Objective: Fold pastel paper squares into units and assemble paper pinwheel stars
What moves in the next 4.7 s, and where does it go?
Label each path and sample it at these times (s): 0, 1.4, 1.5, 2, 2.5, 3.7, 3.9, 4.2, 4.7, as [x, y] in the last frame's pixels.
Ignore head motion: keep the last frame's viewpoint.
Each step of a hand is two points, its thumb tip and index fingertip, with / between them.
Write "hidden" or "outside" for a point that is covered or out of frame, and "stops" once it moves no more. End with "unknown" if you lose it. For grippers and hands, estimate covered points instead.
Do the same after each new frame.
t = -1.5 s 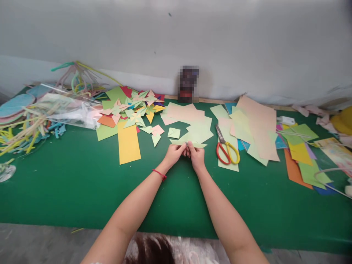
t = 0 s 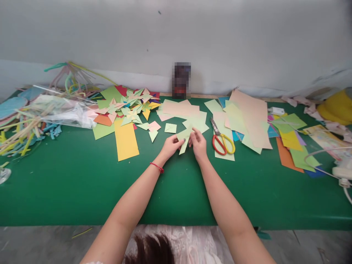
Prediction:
light green folded paper unit: [185, 139] [178, 140] [178, 139] [180, 136] [181, 135] [183, 132] stops
left hand: [186, 140]/[185, 139] [178, 134]/[176, 138] [178, 134]/[176, 138] [181, 135]/[180, 138] [182, 135]/[180, 139] [184, 138]/[183, 137] [183, 137]/[183, 136] [184, 137]/[182, 137] [182, 135]/[179, 135]
right hand: [193, 134]/[190, 132] [183, 143]/[178, 141] [183, 143]/[178, 142] [183, 139]/[184, 139] [184, 137]/[187, 137] [186, 135]/[189, 140] stops

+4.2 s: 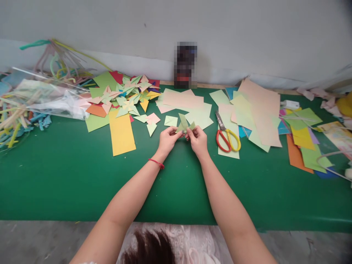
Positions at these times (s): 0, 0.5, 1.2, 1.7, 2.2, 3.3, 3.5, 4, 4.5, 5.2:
light green folded paper unit: [184, 125] [185, 125] [183, 127] [184, 127] [186, 126] [180, 141] [180, 145] [183, 147] [183, 135] [182, 137]
left hand: [184, 132]/[182, 131] [182, 129]/[179, 129] [185, 133]/[185, 134] [186, 134]/[184, 135] [184, 132]/[183, 134] [183, 138]/[185, 134] [183, 139]/[186, 134] [185, 140]/[188, 134] [180, 128]/[180, 123] [182, 133]/[180, 130]
right hand: [188, 129]/[189, 134] [188, 129]/[189, 134] [187, 131]/[189, 136] [186, 131]/[189, 135] [188, 129]/[193, 134] [185, 138]/[187, 138] [186, 141]/[188, 140] [189, 140]/[193, 142] [196, 134]/[194, 130] [189, 140]/[185, 140]

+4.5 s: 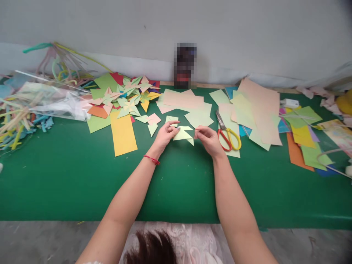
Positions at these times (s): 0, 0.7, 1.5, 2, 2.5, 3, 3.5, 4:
left hand: [181, 128]/[181, 123] [183, 133]/[181, 129] [187, 136]/[183, 136] [186, 133]/[186, 134] [186, 132]/[186, 135] [186, 133]/[185, 135] [189, 136]/[187, 135] [188, 134]/[186, 136]
right hand: [197, 133]/[195, 130] [190, 140]/[186, 139] [188, 137]/[190, 137] [188, 133]/[191, 134] [188, 133]/[191, 134] [187, 133]/[191, 135] [188, 133]/[191, 134] [188, 132]/[191, 128]

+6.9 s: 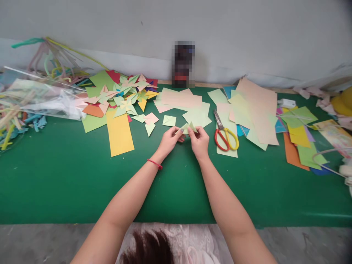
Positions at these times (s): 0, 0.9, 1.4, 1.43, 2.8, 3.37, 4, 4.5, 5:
pink and green paper pinwheel star: [149, 121] [149, 121] [149, 121] [149, 121] [149, 121] [149, 121] [154, 123] [161, 125] [170, 127]
left hand: [183, 129]/[183, 133] [185, 133]/[184, 135] [186, 134]/[185, 136] [186, 134]/[185, 135] [186, 133]/[187, 142] [147, 121]/[137, 112] [151, 125]/[141, 121] [155, 126]/[148, 123] [160, 123]/[160, 122]
right hand: [190, 129]/[191, 133] [185, 131]/[185, 133] [186, 131]/[186, 134] [186, 131]/[187, 134] [189, 130]/[190, 140] [190, 129]/[189, 125] [189, 129]/[190, 128] [188, 129]/[189, 129] [187, 130]/[185, 133]

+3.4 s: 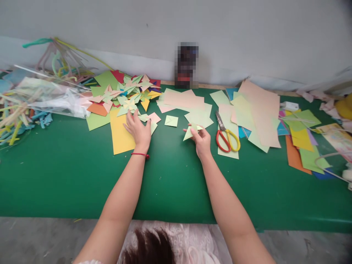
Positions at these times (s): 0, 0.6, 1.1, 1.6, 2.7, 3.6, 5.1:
light green folded paper unit: [191, 132] [190, 132] [190, 131] [187, 132] [182, 132] [191, 130] [187, 130]
pink and green paper pinwheel star: [152, 120] [157, 123] [164, 125] [173, 127] [175, 132] [179, 131] [178, 128]
left hand: [150, 120]/[140, 111] [153, 124]/[144, 121] [158, 126]/[150, 122] [163, 122]/[162, 122] [173, 124]/[172, 123] [178, 129]/[178, 125] [177, 129]/[176, 124]
right hand: [192, 129]/[192, 126] [191, 129]/[192, 129] [190, 129]/[191, 130] [189, 130]/[187, 133] [186, 132]/[184, 134] [193, 129]/[197, 129] [188, 133]/[188, 131]

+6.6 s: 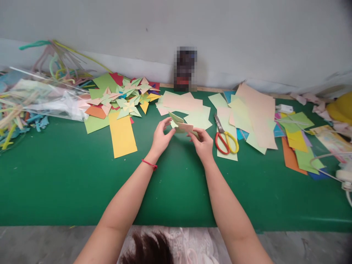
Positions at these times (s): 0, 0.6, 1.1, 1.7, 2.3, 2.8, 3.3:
light green folded paper unit: [186, 129] [182, 134] [181, 135] [184, 135] stops
pink and green paper pinwheel star: [181, 125] [174, 128] [176, 130] [178, 130] [180, 130] stops
left hand: [174, 128]/[171, 120] [176, 131]/[178, 128] [178, 133]/[179, 130] [179, 134]/[180, 131] [182, 134]/[182, 129] [182, 134]/[183, 130] [183, 139]/[184, 132]
right hand: [190, 135]/[191, 130] [184, 141]/[180, 132] [184, 139]/[184, 139] [187, 136]/[185, 134] stops

